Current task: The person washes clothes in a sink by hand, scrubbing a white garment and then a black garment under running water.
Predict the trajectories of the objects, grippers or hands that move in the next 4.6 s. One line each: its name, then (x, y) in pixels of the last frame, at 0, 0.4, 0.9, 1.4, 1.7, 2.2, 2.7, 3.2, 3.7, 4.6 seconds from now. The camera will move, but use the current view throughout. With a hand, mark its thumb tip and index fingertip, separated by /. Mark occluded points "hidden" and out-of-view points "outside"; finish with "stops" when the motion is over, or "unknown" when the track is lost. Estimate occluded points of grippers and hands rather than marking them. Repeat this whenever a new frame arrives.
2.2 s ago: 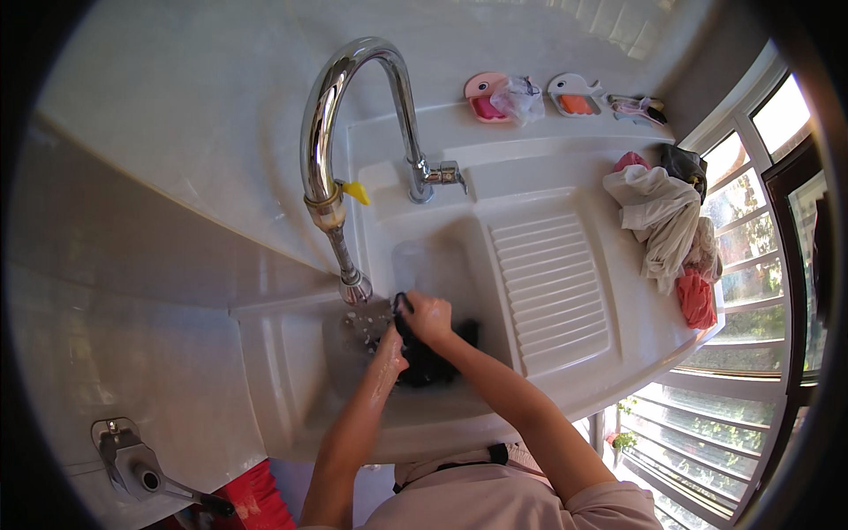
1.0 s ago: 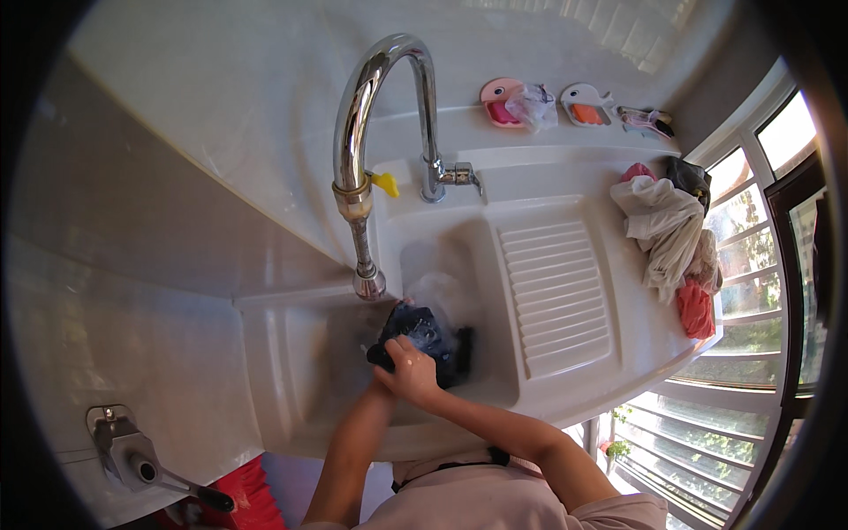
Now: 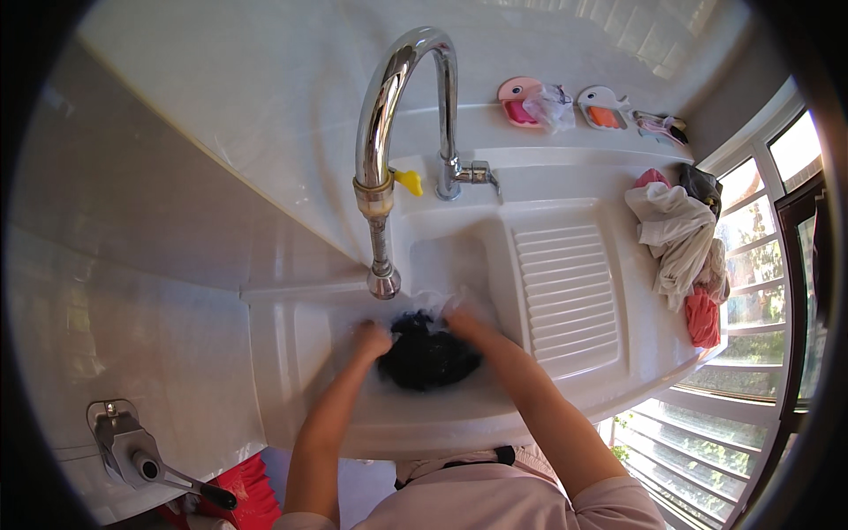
black garment: (427, 355) (427, 336) (423, 332) (418, 357) (421, 359) (425, 342) (426, 341) (424, 366) (433, 335) (413, 338)
left hand: (393, 342)/(384, 330) (411, 298)/(428, 298) (389, 324)/(391, 317) (403, 331)/(392, 322) (415, 316)/(410, 307) (401, 312)/(427, 306) (405, 323)/(384, 308) (409, 325)/(409, 316) (412, 300)/(429, 295) (384, 325)/(373, 315)
right hand: (450, 316)/(450, 305) (415, 333)/(428, 318) (451, 290)/(465, 280) (445, 317)/(449, 305) (451, 307)/(461, 299) (390, 360)/(401, 349) (443, 303)/(450, 285) (452, 314)/(459, 306) (400, 362)/(406, 346) (440, 302)/(451, 293)

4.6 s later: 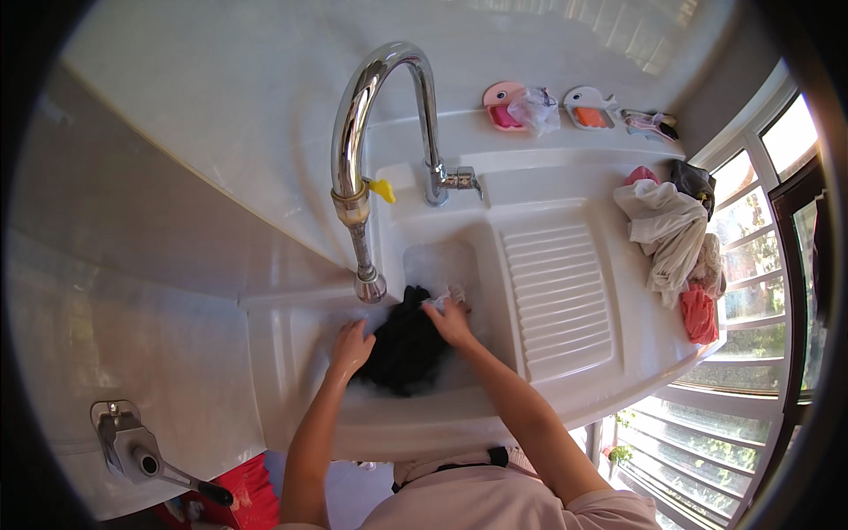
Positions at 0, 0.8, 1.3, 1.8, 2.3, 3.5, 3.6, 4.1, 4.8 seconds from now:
black garment: (404, 344) (408, 363) (402, 348) (405, 346) (416, 354) (419, 345) (417, 343) (416, 339) (412, 346)
left hand: (375, 333)/(364, 324) (386, 310)/(405, 313) (348, 316)/(362, 314) (395, 327)/(380, 318) (354, 346)/(365, 337) (396, 308)/(420, 308) (396, 314)/(420, 313) (406, 331)/(396, 313) (392, 307)/(410, 307)
right hand: (429, 308)/(439, 298) (404, 340)/(403, 323) (432, 323)/(434, 299) (448, 343)/(453, 326) (471, 314)/(459, 312) (396, 349)/(408, 331) (384, 358)/(396, 344) (427, 307)/(432, 289) (416, 321)/(419, 315)

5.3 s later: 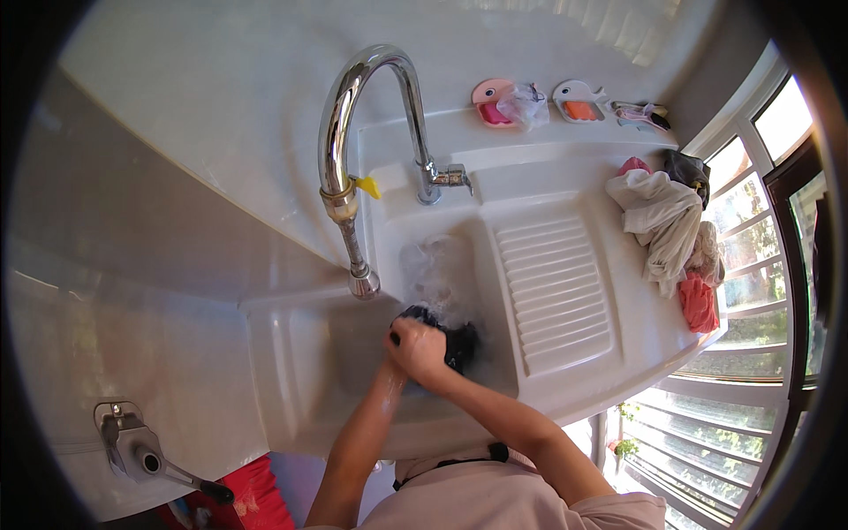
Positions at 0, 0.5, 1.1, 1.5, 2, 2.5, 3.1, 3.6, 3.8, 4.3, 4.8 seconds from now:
black garment: (439, 341) (414, 341) (419, 364) (410, 357) (403, 351) (409, 363) (420, 347) (421, 355) (417, 359) (417, 364) (431, 356)
left hand: (401, 319)/(421, 317) (374, 344)/(370, 335) (397, 330)/(393, 323) (358, 360)/(349, 362) (349, 330)/(348, 332) (389, 340)/(374, 334) (384, 315)/(398, 318) (382, 312)/(396, 316) (393, 326)/(387, 323) (385, 324)/(387, 321) (395, 313)/(413, 311)
right hand: (388, 340)/(398, 339) (429, 300)/(440, 285) (442, 335)/(440, 321) (460, 337)/(471, 324) (423, 330)/(421, 318) (426, 327)/(426, 323) (378, 358)/(390, 353) (412, 305)/(420, 311) (408, 315)/(416, 311) (420, 318)/(420, 310) (383, 329)/(393, 334)

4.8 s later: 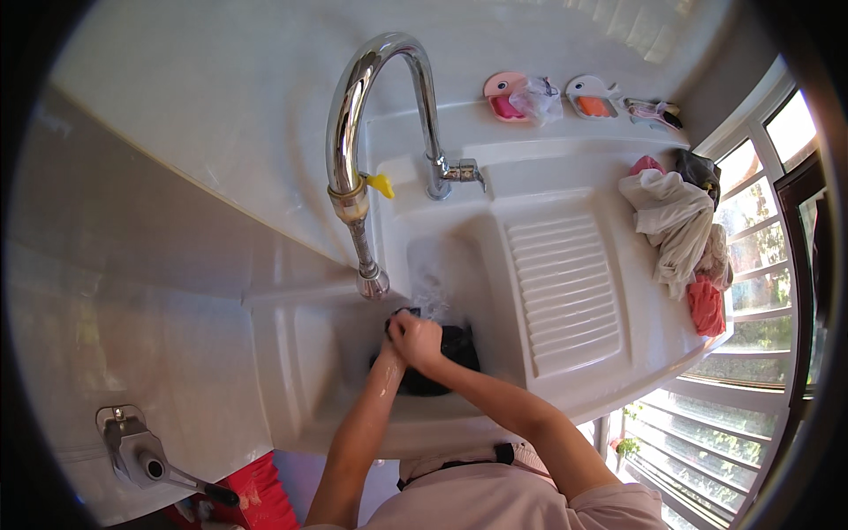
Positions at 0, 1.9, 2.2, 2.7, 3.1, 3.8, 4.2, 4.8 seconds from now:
black garment: (439, 354) (420, 352) (432, 346) (416, 353) (425, 354) (424, 352) (432, 350) (376, 353)
left hand: (402, 309)/(421, 307) (407, 352)/(394, 348) (407, 338)/(397, 330) (388, 319)/(385, 315) (401, 305)/(415, 303) (411, 322)/(388, 314) (420, 329)/(422, 315) (212, 355)/(210, 317)
right hand: (391, 326)/(401, 331) (446, 327)/(450, 304) (448, 289)/(444, 262) (449, 316)/(449, 308) (409, 335)/(413, 311) (431, 315)/(435, 303) (432, 342)/(423, 317) (496, 290)/(493, 277)

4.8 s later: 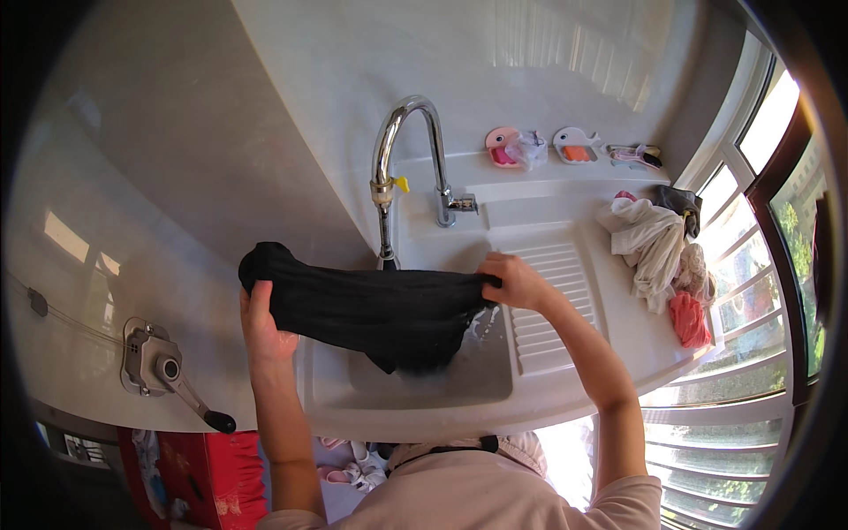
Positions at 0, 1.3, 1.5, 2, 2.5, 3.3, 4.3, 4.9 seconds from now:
black garment: (384, 311) (430, 338) (434, 352) (438, 366) (439, 366) (429, 370) (431, 377) (444, 342)
left hand: (265, 281)/(271, 257) (392, 325)/(384, 324) (419, 345)/(407, 329) (417, 320)/(426, 320) (412, 319)/(425, 321) (413, 315)/(425, 314) (418, 354)/(412, 346) (416, 303)/(434, 307)
right hand: (482, 286)/(481, 278) (462, 298)/(468, 285) (444, 328)/(442, 304) (444, 336)/(444, 330) (429, 307)/(434, 310) (432, 333)/(439, 324) (445, 335)/(448, 329) (400, 352)/(407, 340)

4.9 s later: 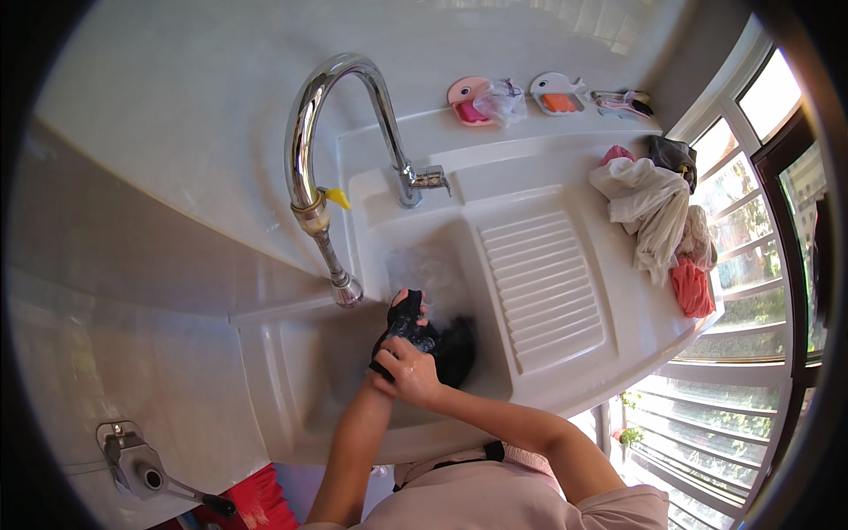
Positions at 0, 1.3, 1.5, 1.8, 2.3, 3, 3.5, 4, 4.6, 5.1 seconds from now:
black garment: (427, 343) (422, 340) (426, 345) (420, 354) (422, 369) (409, 307) (399, 318) (395, 349) (403, 334) (410, 351)
left hand: (388, 299)/(409, 300) (383, 303)/(410, 301) (383, 312)/(409, 310) (392, 312)/(401, 309) (414, 338)/(404, 334) (426, 360)/(427, 308) (376, 355)/(384, 330) (399, 326)/(383, 326) (379, 321)/(402, 314) (396, 326)/(390, 330)
right hand: (380, 367)/(385, 354) (397, 341)/(401, 323) (373, 375)/(381, 366) (404, 292)/(414, 290) (431, 325)/(431, 315) (376, 300)/(375, 308) (434, 271)/(444, 244) (426, 316)/(425, 298) (377, 359)/(380, 342) (422, 312)/(425, 295)

